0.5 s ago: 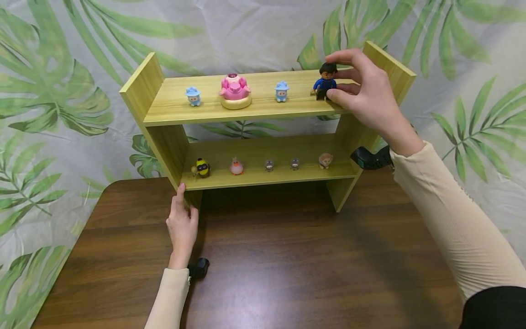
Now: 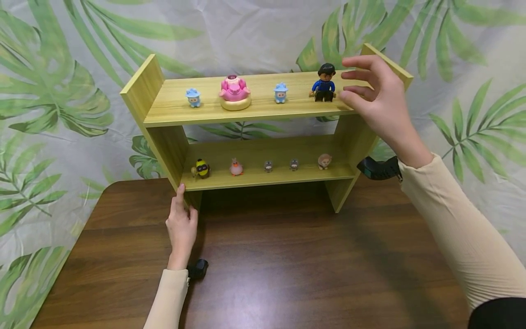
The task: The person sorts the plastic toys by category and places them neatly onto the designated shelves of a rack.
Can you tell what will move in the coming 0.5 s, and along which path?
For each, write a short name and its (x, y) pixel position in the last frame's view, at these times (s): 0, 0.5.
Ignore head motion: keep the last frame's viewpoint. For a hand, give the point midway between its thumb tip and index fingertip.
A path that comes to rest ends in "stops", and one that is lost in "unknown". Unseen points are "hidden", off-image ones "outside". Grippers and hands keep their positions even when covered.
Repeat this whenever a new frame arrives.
right hand: (344, 80) (356, 106)

